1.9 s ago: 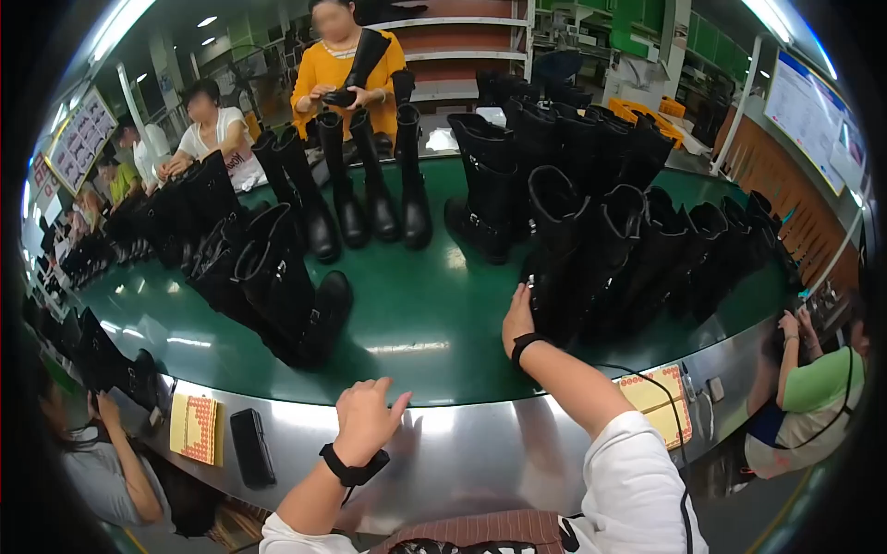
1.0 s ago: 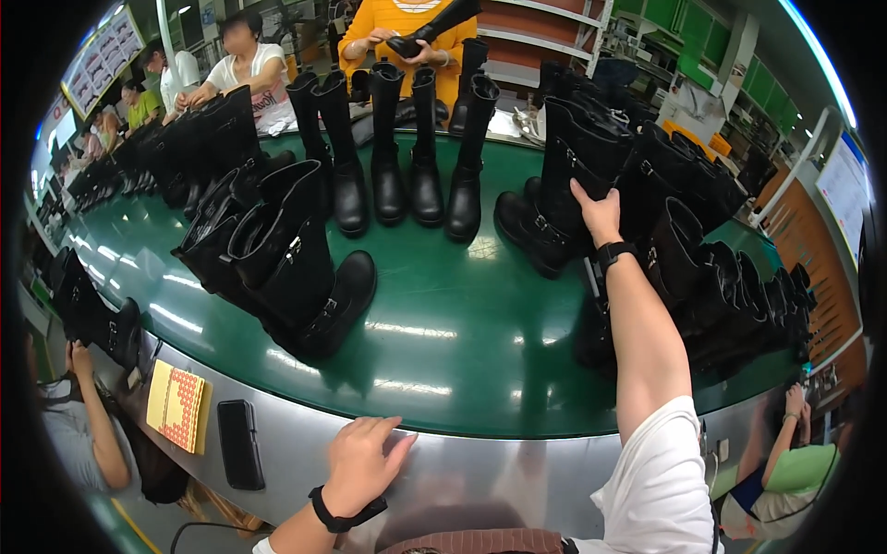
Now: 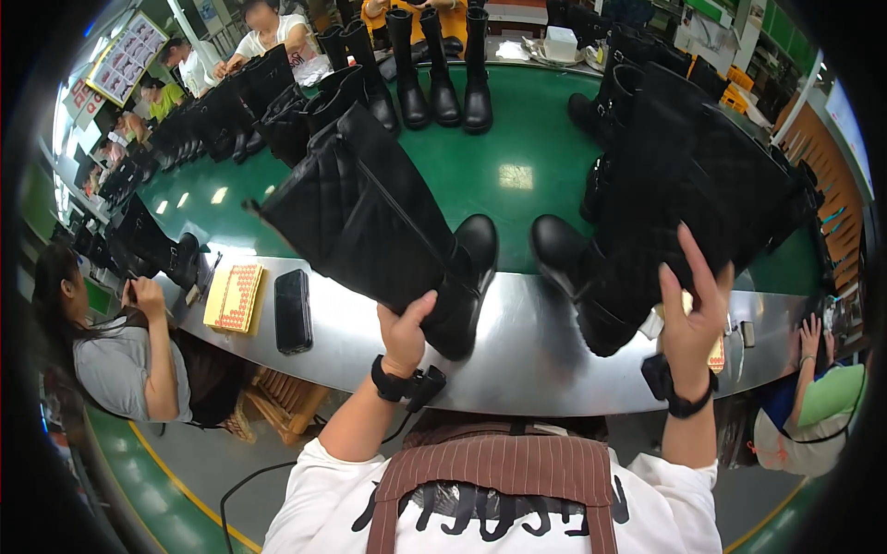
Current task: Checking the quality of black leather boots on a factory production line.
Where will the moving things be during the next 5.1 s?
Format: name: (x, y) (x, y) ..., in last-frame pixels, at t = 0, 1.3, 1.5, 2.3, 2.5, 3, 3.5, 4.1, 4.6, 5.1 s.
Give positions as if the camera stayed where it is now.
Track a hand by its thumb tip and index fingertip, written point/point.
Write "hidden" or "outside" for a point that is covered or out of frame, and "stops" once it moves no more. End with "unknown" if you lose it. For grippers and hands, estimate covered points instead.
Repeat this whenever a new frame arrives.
black quilted leather boot: (388, 235) (437, 248) (460, 246) (435, 235) stops
black quilted leather boot: (658, 222) (732, 271) (732, 271) (707, 278) (705, 278) (706, 273) (695, 275) (700, 277) (703, 282) (698, 286)
tan rubber cleaning block: (748, 334) (748, 334) (748, 334) (748, 334) (748, 334) (748, 334) (748, 334) (745, 332) (766, 195) (751, 192)
left hand: (428, 294)/(424, 270) (454, 300)/(432, 281) (446, 241)/(428, 205) (723, 211)/(715, 160) (708, 200)/(704, 176) (714, 187)/(697, 132) (682, 164)/(663, 119) (701, 247)/(709, 195) (703, 246)/(710, 185) (707, 246)/(711, 188)
right hand: (668, 274)/(679, 238) (488, 264)/(497, 255) (678, 333)/(723, 304) (737, 324)/(757, 299) (740, 317)/(759, 292) (754, 297)/(771, 268) (715, 322)/(715, 322) (745, 327)/(752, 333) (747, 212)/(758, 185) (740, 208)/(756, 206)

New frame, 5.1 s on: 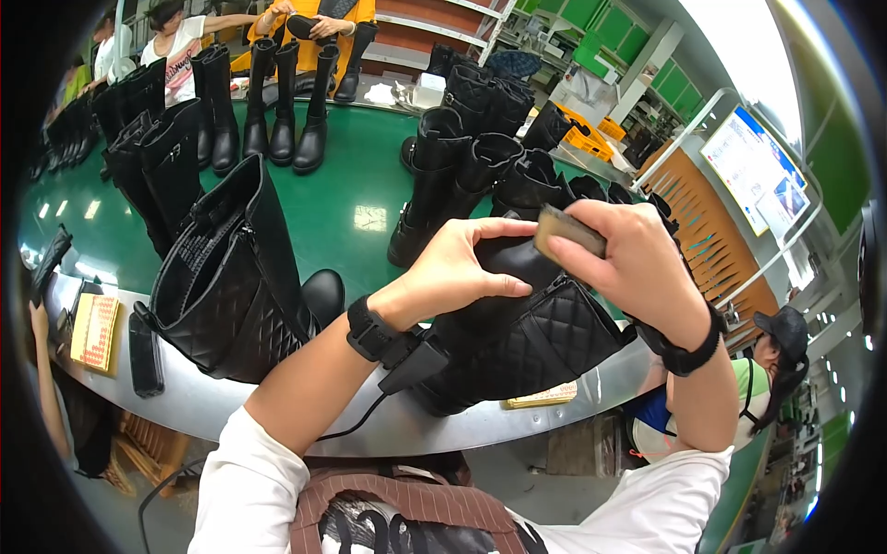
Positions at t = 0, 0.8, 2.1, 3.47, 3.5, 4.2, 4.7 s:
black quilted leather boot: (238, 284) (238, 284) (238, 284) (243, 286) (240, 284) (289, 335) (274, 329)
black quilted leather boot: (516, 332) (529, 338) (539, 332) (498, 319) (499, 318) (481, 356) (502, 350)
tan rubber cleaning block: (568, 235) (551, 243) hidden hidden hidden hidden hidden
left hand: (527, 292)/(535, 233) (531, 300)/(541, 237) (509, 435)/(471, 411) (307, 383)/(296, 353) (306, 383)/(297, 354) (312, 384)/(344, 369) (326, 385)/(336, 364)
right hand: (562, 252)/(585, 248) (544, 252)/(559, 244) (542, 408)/(581, 316) (429, 413)/(440, 372) (423, 411)/(436, 373) (458, 404)/(425, 384) (440, 404)/(429, 378)

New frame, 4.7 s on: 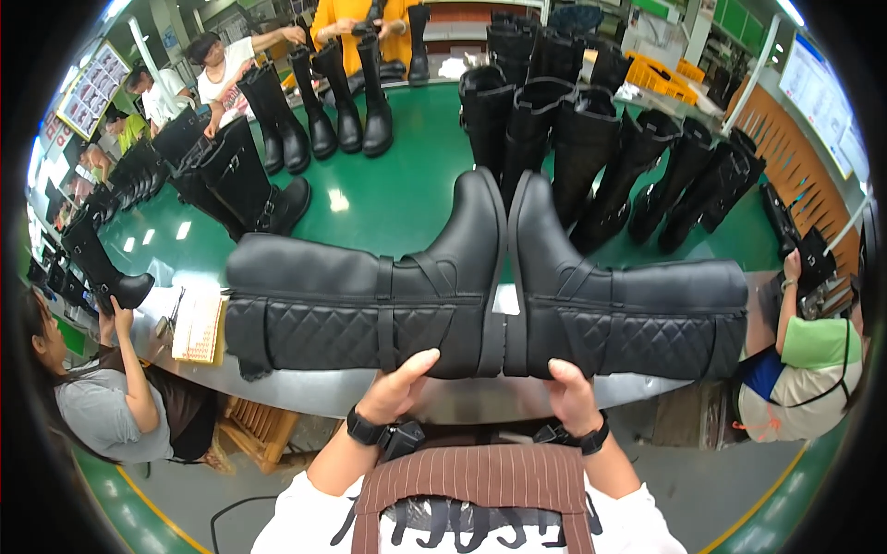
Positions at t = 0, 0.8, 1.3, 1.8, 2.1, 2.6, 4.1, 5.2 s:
black quilted leather boot: (381, 302) (366, 256) (603, 287) (406, 193) (408, 202) (425, 202) (481, 347) (322, 134)
black quilted leather boot: (610, 305) (499, 235) (520, 213) (541, 191) (544, 183) (541, 196) hidden (389, 137)
left hand: (433, 352)/(444, 330) (472, 382)/(468, 334) (436, 307)/(480, 307) (382, 308)/(423, 292) (374, 312)/(413, 294) (389, 315)/(411, 292) (383, 347)/(412, 346) (322, 289)/(340, 286)
right hand: (549, 365)/(538, 339) (541, 302)/(511, 301) (547, 330)/(516, 324) (577, 328)/(549, 313) (581, 321)/(546, 307) (568, 323)/(537, 309) (598, 422)/(673, 209) (349, 55)/(375, 50)

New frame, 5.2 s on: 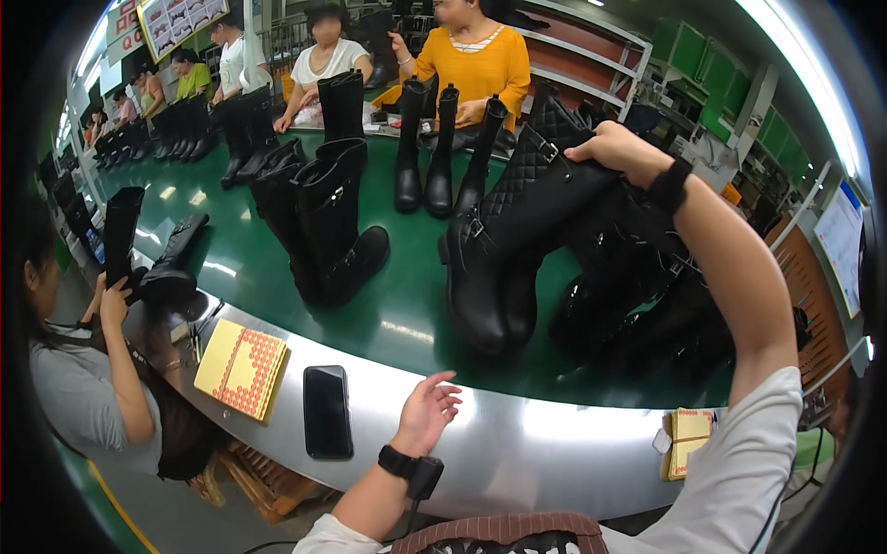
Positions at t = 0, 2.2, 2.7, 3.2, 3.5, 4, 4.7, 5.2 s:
black quilted leather boot: (506, 222) (600, 277) stops
black quilted leather boot: (547, 242) (670, 334) stops
black quilted leather boot: hidden (604, 185) (647, 142) (760, 194) (733, 388) (616, 417) (489, 413) (510, 429)
black quilted leather boot: hidden (637, 209) (670, 175) (741, 287) (741, 337) (727, 433) (662, 417) (657, 440)
left hand: (432, 378)/(450, 378) (433, 387)/(445, 386) (435, 379)/(450, 379) (474, 396)/(479, 378) (605, 531)/(610, 440) (582, 493)/(583, 452) (542, 510)/(526, 482) (551, 485)/(551, 458)
right hand: (567, 152)/(583, 156) (618, 177)/(633, 180) (718, 93)/(717, 110) unknown

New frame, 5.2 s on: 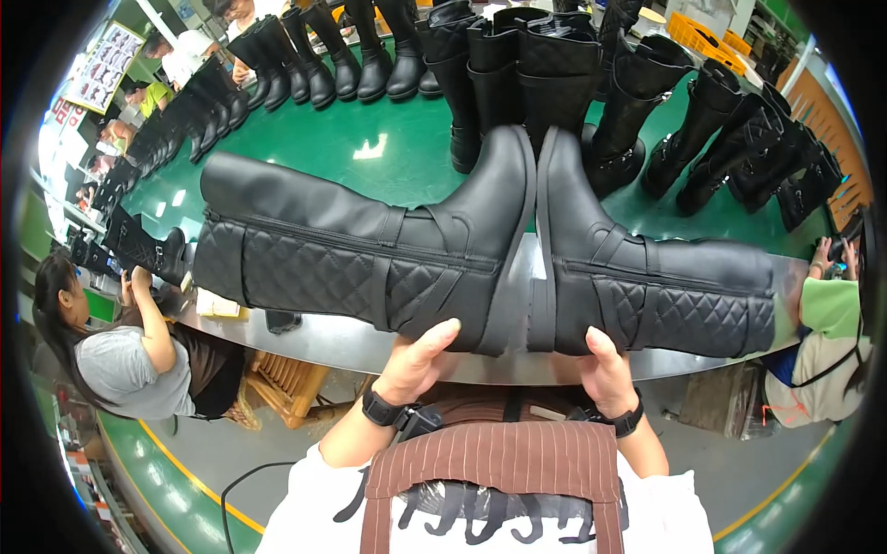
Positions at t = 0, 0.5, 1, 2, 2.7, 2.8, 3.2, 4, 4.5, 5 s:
black quilted leather boot: (381, 256) (413, 264) (409, 271) (404, 283) (398, 280) (396, 280) (407, 288) (407, 287) (403, 289) (397, 291)
black quilted leather boot: (631, 277) (633, 288) (628, 295) (595, 291) (587, 295) stops
small round red sticker: hidden hidden hidden hidden (718, 326) (717, 326) (723, 321) (635, 264) (520, 271) (518, 270)
left hand: (452, 327)/(455, 293) (449, 317)/(480, 296) unknown
right hand: (588, 334)/(578, 307) (594, 341)/(566, 318) (587, 345)/(557, 322) (553, 323)/(532, 310) (716, 331)/(721, 326) (715, 333)/(720, 327) (720, 333)/(724, 328) (645, 273)/(651, 269) (529, 270)/(536, 262) (755, 298)/(757, 302)

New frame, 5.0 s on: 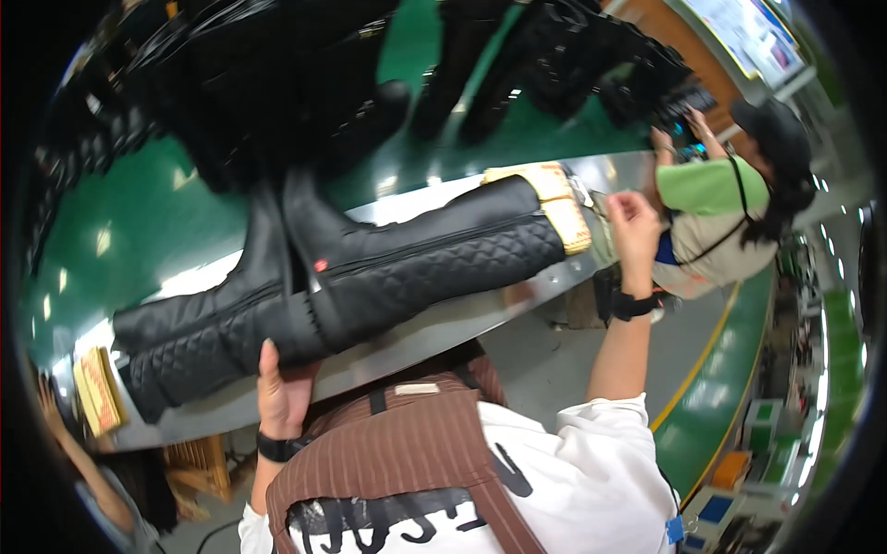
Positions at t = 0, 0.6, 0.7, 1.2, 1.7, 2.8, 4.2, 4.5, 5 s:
black quilted leather boot: (222, 332) (217, 326) (219, 325) (229, 326) (227, 325) (229, 325) (191, 330) (307, 215) (325, 217)
black quilted leather boot: (409, 263) (409, 263) (409, 263) (409, 263) (409, 263) (409, 263) (420, 233) (412, 169) (447, 143)
small round red sticker: hidden hidden (575, 237) (583, 235) (584, 234) (481, 197) (272, 273) hidden hidden
left hand: (262, 345)/(287, 317) (254, 344)/(275, 315) (254, 343)/(277, 315) (273, 336)/(292, 314) (274, 336)/(293, 314) (281, 335)/(295, 311) (272, 335)/(264, 307) (331, 353)/(237, 306) (366, 348)/(264, 294)
right hand: (604, 201)/(608, 204) (576, 239)/(580, 234) (575, 239)/(580, 235) (582, 233)/(581, 230) (581, 234)/(581, 230) (491, 211)/(495, 204) (477, 246)/(461, 243) (365, 337)/(372, 297) (474, 403)/(463, 292)

